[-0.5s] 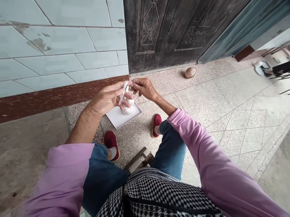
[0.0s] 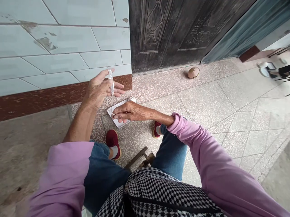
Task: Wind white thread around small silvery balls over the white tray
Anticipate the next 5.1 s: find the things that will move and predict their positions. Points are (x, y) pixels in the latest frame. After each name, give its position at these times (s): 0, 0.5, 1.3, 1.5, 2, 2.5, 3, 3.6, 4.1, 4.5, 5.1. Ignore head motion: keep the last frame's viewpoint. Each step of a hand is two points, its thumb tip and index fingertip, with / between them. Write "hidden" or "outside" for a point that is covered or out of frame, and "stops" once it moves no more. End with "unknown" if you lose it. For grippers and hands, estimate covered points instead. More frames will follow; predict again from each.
white thread bundle: (111, 83) (128, 96) (112, 83) (119, 90) (127, 92) (117, 86) (131, 99) (115, 86) (130, 98) (117, 84) (130, 98)
left hand: (117, 79)/(115, 69) (132, 94)/(136, 91) (116, 80)/(114, 70) (125, 88)/(124, 80) (129, 89)/(135, 81) (121, 83)/(120, 74) (134, 97)/(138, 91) (120, 82)/(119, 73) (133, 97)/(137, 89) (119, 81)/(122, 72) (132, 97)/(136, 91)
right hand: (112, 118)/(119, 121) (126, 78)/(136, 87) (112, 121)/(117, 125) (115, 95)/(124, 101) (132, 81)/(137, 88) (118, 111)/(120, 116) (131, 69)/(139, 80) (118, 111)/(122, 115) (134, 73)/(140, 87) (119, 100)/(121, 107) (129, 74)/(138, 87)

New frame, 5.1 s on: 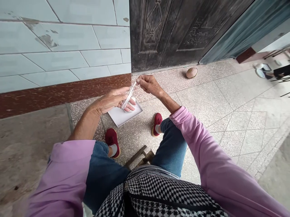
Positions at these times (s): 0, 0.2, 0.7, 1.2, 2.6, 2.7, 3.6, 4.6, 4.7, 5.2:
white thread bundle: (129, 96) (127, 95) (112, 80) (131, 99) (109, 78) (107, 76) (118, 83) (124, 86) (112, 78) (117, 85)
left hand: (132, 95)/(135, 89) (130, 91)/(134, 84) (115, 76)/(114, 67) (135, 97)/(139, 91) (112, 74)/(113, 64) (110, 73)/(110, 62) (121, 80)/(124, 72) (126, 84)/(130, 76) (114, 75)/(117, 66) (121, 83)/(122, 77)
right hand: (129, 72)/(137, 86) (127, 76)/(137, 86) (117, 109)/(122, 113) (136, 67)/(142, 78) (117, 91)/(124, 97) (114, 99)/(120, 104) (124, 83)/(129, 92) (122, 77)/(132, 87) (117, 83)/(128, 92) (110, 101)/(123, 106)

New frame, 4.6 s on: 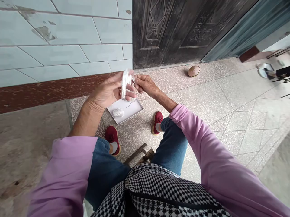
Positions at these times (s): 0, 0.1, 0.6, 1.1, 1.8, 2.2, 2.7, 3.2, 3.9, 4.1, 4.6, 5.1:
white thread bundle: (126, 83) (113, 75) (118, 82) (129, 87) (124, 90) (128, 86) (118, 80) (128, 88) (125, 85) (130, 97) (105, 70) (121, 87)
left hand: (128, 81)/(132, 72) (116, 71)/(119, 62) (122, 80)/(123, 74) (132, 85)/(136, 79) unknown
right hand: (124, 74)/(133, 84) (119, 80)/(129, 89) (111, 98)/(125, 103) (129, 74)/(137, 82) (121, 80)/(131, 89) (127, 78)/(135, 87) (116, 106)/(122, 109) (128, 75)/(138, 82) (117, 94)/(125, 98) (124, 80)/(135, 87) (121, 87)/(127, 94) (117, 85)/(127, 94)

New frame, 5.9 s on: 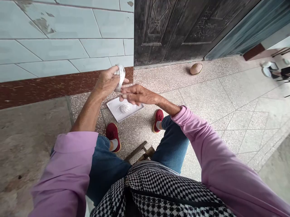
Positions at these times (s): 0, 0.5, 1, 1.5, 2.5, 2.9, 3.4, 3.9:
white thread bundle: (121, 77) (125, 77) (122, 82) (114, 69) (125, 77) (126, 74) (136, 72) (133, 79)
left hand: (123, 77)/(126, 72) (129, 74)/(134, 68) unknown
right hand: (117, 96)/(122, 101) (122, 74)/(134, 85) (122, 78)/(129, 88) (121, 87)/(126, 95) (125, 70)/(135, 77) (129, 69)/(136, 74) (133, 67)/(132, 70) (142, 80)/(140, 78)

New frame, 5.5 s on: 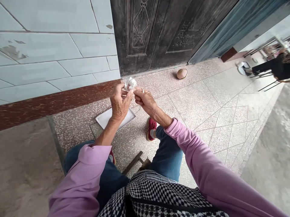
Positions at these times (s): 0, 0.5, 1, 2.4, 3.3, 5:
white thread bundle: (130, 85) (129, 85) (128, 86) (124, 91) (117, 96) (117, 97)
right hand: (126, 87)/(135, 92) (125, 96)/(130, 95) (129, 103)/(124, 100) (119, 101)/(121, 92) (96, 113)/(110, 115) (109, 88)/(118, 98)

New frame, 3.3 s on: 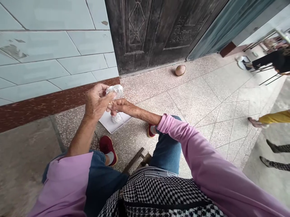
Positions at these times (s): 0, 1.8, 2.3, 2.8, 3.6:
white thread bundle: (115, 92) (114, 92) (114, 88) (102, 86) (111, 94)
right hand: (95, 108)/(109, 111) (107, 83)/(116, 93) (106, 82)/(115, 90) (105, 95)/(110, 102) (104, 99)/(119, 103)

